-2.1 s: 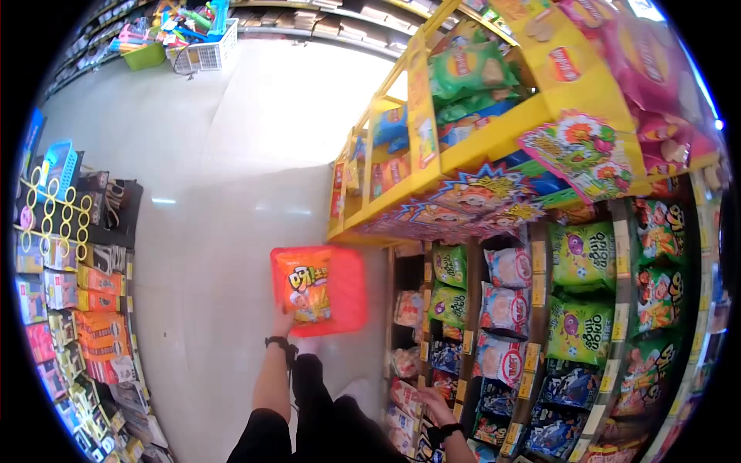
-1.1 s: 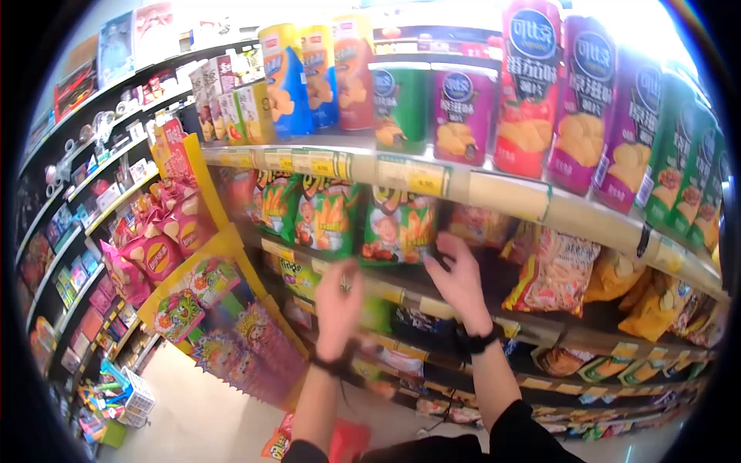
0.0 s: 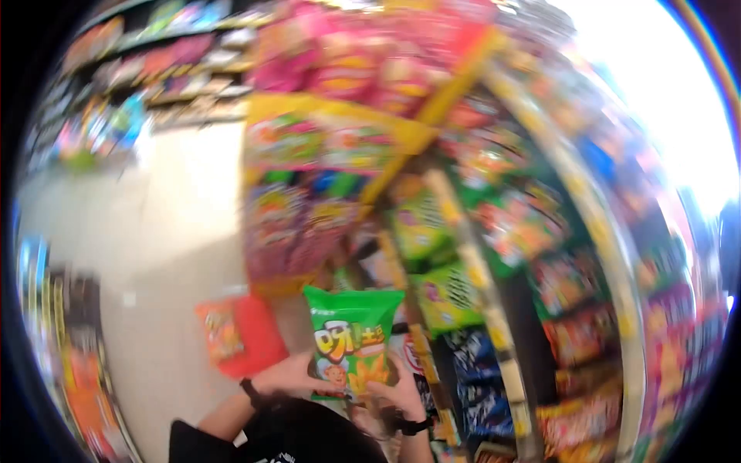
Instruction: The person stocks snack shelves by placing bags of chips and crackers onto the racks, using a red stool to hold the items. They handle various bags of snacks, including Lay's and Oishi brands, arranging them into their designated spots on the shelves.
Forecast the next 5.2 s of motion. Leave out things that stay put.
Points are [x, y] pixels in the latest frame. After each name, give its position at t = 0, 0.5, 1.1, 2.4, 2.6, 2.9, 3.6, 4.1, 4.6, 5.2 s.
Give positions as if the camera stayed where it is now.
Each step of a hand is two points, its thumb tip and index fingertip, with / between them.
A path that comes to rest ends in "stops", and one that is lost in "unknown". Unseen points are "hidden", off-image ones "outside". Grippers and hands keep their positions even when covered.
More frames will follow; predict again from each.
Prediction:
green potato snack bag: [352, 343] [267, 319] [257, 319] stops
orange potato snack bag: [580, 336] [580, 336] [580, 336] [576, 344] [573, 347] [572, 353] [564, 364] [327, 363] [253, 365] [225, 324]
left hand: [337, 386]/[339, 353] [252, 343]/[247, 338] [259, 355]/[259, 349] [577, 343]/[585, 334] [585, 350]/[589, 341] [593, 355]/[593, 342] [550, 378]/[553, 350] [312, 395]/[310, 360] [241, 391]/[232, 357] [215, 333]/[202, 328]
right hand: [366, 382]/[378, 353] [276, 329]/[279, 319] [295, 340]/[296, 332] [597, 342]/[601, 341] [603, 345]/[604, 343] [600, 343]/[601, 343] [581, 391]/[588, 371] [333, 405]/[367, 353] [283, 340]/[281, 337] [230, 292]/[233, 289]

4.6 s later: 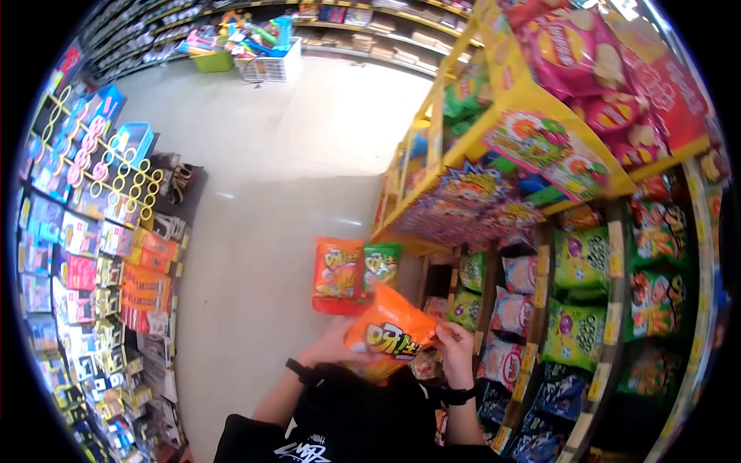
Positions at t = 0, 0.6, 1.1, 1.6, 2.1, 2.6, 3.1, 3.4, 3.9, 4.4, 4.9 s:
orange potato snack bag: [389, 335] [349, 270] [342, 265] stops
green potato snack bag: [648, 370] [648, 370] [648, 370] [648, 370] [640, 380] [612, 416] [509, 362] [446, 321] [389, 276] [385, 292] [385, 292]
left hand: [372, 359]/[371, 320] [339, 278]/[322, 266] [343, 282]/[341, 268] [469, 342]/[471, 333] [542, 412]/[543, 410] [573, 426]/[570, 418] [442, 348]/[442, 356] [388, 321]/[395, 330] [362, 292]/[371, 297] [353, 308]/[356, 312] [307, 293]/[308, 292]
right hand: [439, 324]/[436, 320] [370, 244]/[372, 240] [444, 319]/[442, 315] [597, 412]/[602, 407] [662, 397]/[663, 398] [643, 434]/[643, 426] [568, 382]/[557, 378] [508, 321]/[499, 322] [421, 251]/[417, 254] [422, 252]/[426, 251] [363, 242]/[365, 245]

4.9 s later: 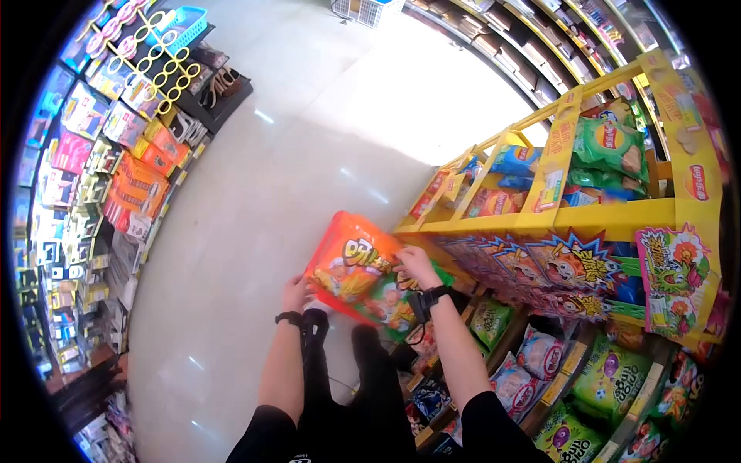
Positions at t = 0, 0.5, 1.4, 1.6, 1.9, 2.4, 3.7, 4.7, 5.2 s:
orange potato snack bag: [354, 263] [379, 307] outside outside outside outside hidden hidden hidden
green potato snack bag: [399, 299] [399, 299] [399, 299] [399, 299] [399, 299] [399, 299] [399, 299] [402, 292] [405, 369]
left hand: [306, 274]/[307, 273] [300, 302]/[305, 303] outside outside outside outside outside [355, 306]/[356, 303] [375, 390]/[395, 373]
right hand: [400, 248]/[400, 252] [446, 322]/[449, 319] unknown

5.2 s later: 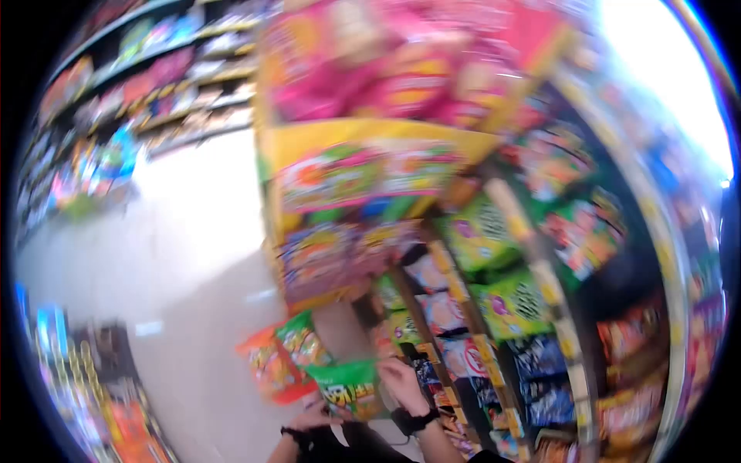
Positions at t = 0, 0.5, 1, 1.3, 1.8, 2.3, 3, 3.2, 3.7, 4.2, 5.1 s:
green potato snack bag: [348, 389] [559, 368] [617, 320] [622, 313] [612, 299] [613, 295] [615, 292] [618, 291] [622, 288] stops
left hand: [342, 418]/[344, 397] [503, 390]/[505, 369] [591, 331]/[585, 313] [617, 313]/[609, 307] [611, 276]/[610, 277] [620, 303]/[615, 291] [632, 307]/[627, 306] [626, 308]/[622, 308] [628, 300]/[624, 303] [440, 380]/[445, 381] [315, 377]/[317, 380]
right hand: [382, 368]/[379, 361] [615, 383]/[621, 368] [668, 324]/[665, 316] [661, 314]/[661, 310] [654, 302]/[653, 300] [652, 300]/[651, 298] [642, 307]/[643, 297] [647, 315]/[640, 308] [620, 325]/[612, 322] [506, 439]/[493, 421] [312, 334]/[313, 331]

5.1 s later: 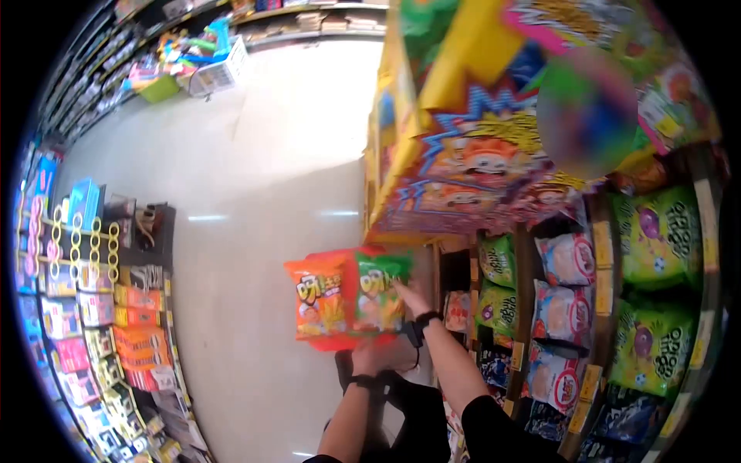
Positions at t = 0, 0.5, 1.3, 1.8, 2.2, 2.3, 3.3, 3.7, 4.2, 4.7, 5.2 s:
orange potato snack bag: [318, 297] [318, 297] [318, 297] [318, 297] [318, 297] [318, 297] [318, 297] [312, 296] [342, 320] [487, 392] hidden
green potato snack bag: [381, 292] [501, 369] hidden hidden hidden hidden hidden hidden hidden hidden hidden
left hand: [372, 335]/[372, 338] [436, 375]/[440, 373] unknown
right hand: [393, 282]/[394, 278] [516, 386]/[534, 368] unknown

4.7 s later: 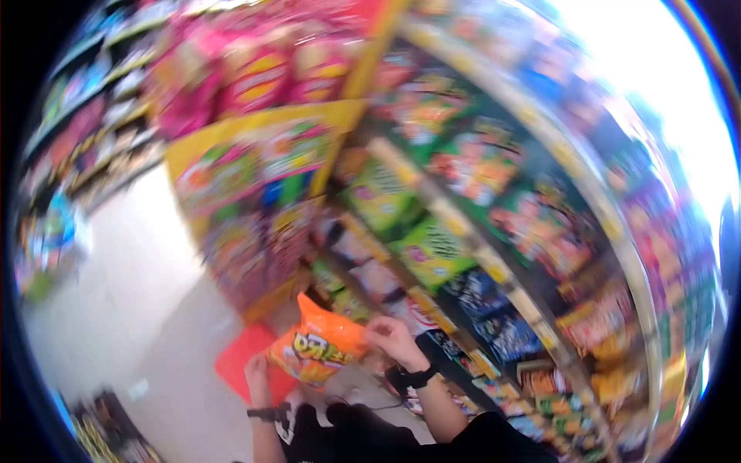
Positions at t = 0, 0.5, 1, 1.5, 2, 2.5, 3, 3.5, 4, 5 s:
orange potato snack bag: [317, 346] [540, 293] [566, 282] [576, 273] [569, 267] stops
left hand: [262, 354]/[268, 353] [459, 299]/[457, 306] [526, 278]/[522, 280] [566, 286]/[566, 288] [569, 264]/[563, 272] [541, 240]/[536, 218] [450, 335]/[453, 326] [322, 396]/[322, 391] [308, 437]/[311, 435] [450, 376]/[454, 371]
right hand: [366, 331]/[365, 330] [600, 283]/[598, 284] [616, 273]/[618, 270] [609, 261]/[609, 262] [601, 257]/[600, 259] [568, 291]/[594, 274] [520, 360]/[532, 351] [401, 415]/[406, 407] outside [498, 416]/[498, 413]

